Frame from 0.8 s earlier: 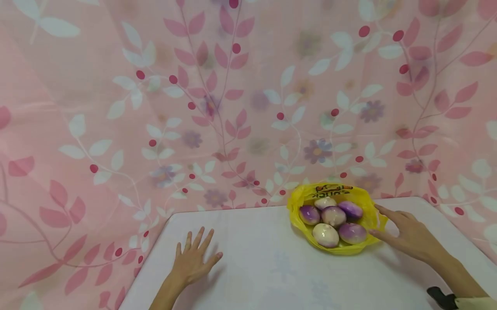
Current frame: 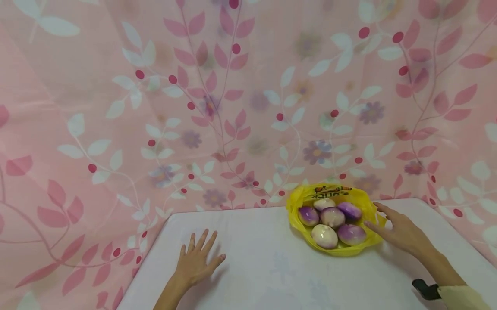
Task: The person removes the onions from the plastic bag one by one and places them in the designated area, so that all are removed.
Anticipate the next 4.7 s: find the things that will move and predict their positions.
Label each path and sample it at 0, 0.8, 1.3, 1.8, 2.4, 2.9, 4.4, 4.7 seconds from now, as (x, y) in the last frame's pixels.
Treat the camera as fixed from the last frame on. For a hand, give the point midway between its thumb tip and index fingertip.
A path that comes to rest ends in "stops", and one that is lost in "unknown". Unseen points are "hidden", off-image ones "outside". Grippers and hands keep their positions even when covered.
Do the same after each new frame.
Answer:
white onion: (325, 237) (325, 237) (325, 237) (325, 237) (325, 236) (325, 235) (282, 214) (267, 213)

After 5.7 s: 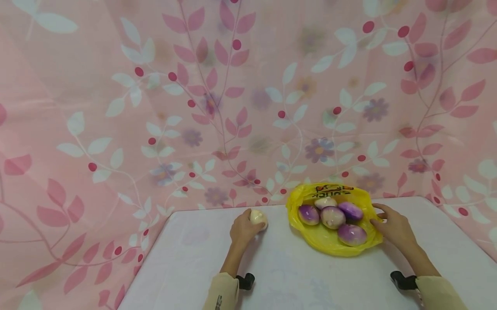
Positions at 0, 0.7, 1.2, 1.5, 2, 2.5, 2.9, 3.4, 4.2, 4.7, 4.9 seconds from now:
dark purple onion: (308, 214) (308, 214) (308, 214) (308, 214) (309, 214) (310, 214) (310, 214) (305, 211) (251, 202) (227, 209) (226, 213)
left hand: (256, 219) (262, 211) (294, 208) (305, 210) (310, 213) (311, 215) (311, 215) (304, 211) (251, 202) (227, 209) (226, 213)

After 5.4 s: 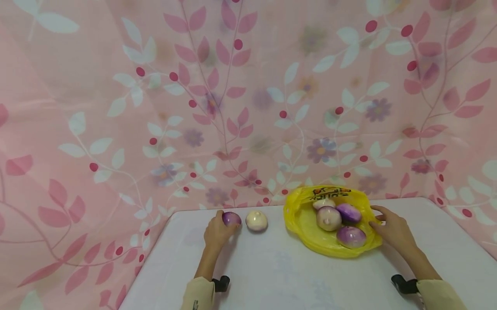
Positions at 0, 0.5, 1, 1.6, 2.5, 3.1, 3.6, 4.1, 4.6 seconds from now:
pale purple-tinged onion: (328, 219) (328, 219) (328, 219) (328, 219) (328, 219) (329, 218) (330, 220) (323, 215) (290, 204)
left hand: (229, 220) (230, 219) (240, 208) (283, 211) (324, 217) (331, 219) (333, 219) (325, 214) (291, 203)

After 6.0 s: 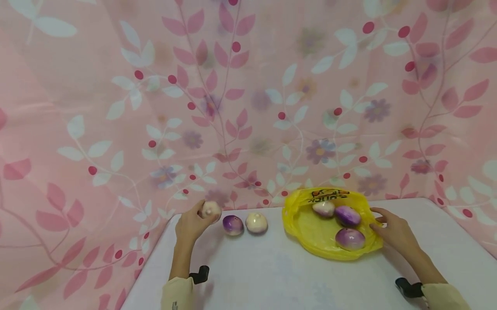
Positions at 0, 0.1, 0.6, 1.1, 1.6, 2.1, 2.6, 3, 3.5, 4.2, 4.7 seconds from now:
pale purple-tinged onion: (210, 211) (208, 216) (208, 227) stops
left hand: (209, 209) (206, 213) (206, 225) (207, 225) (212, 214) (245, 212) (281, 220) (307, 227) (332, 236) (346, 245) (346, 245)

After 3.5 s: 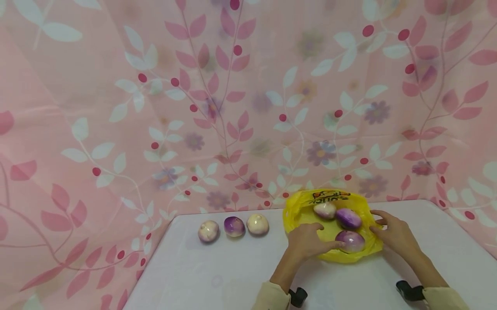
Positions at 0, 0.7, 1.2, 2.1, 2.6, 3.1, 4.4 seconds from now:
large light purple onion: (350, 241) (350, 241) (349, 241) (312, 225) (285, 226) (266, 233) (256, 245)
left hand: (333, 238) (347, 246) (347, 246) (311, 228) (284, 229) (266, 237) (255, 247)

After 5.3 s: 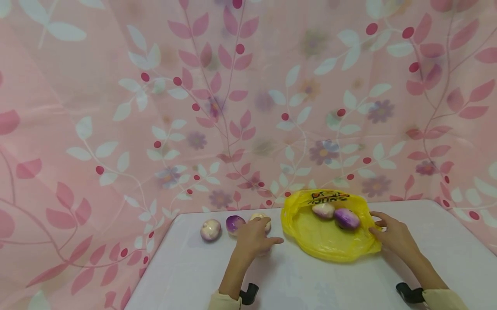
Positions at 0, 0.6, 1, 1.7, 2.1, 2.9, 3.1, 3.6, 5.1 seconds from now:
oval violet onion: (347, 219) (347, 219) (347, 219) (347, 219) (348, 220) (347, 221) (344, 221) (332, 218) (251, 213)
left hand: (275, 233) (311, 224) (325, 221) (344, 222) (348, 222) (349, 227) (346, 227) (332, 224) (249, 215)

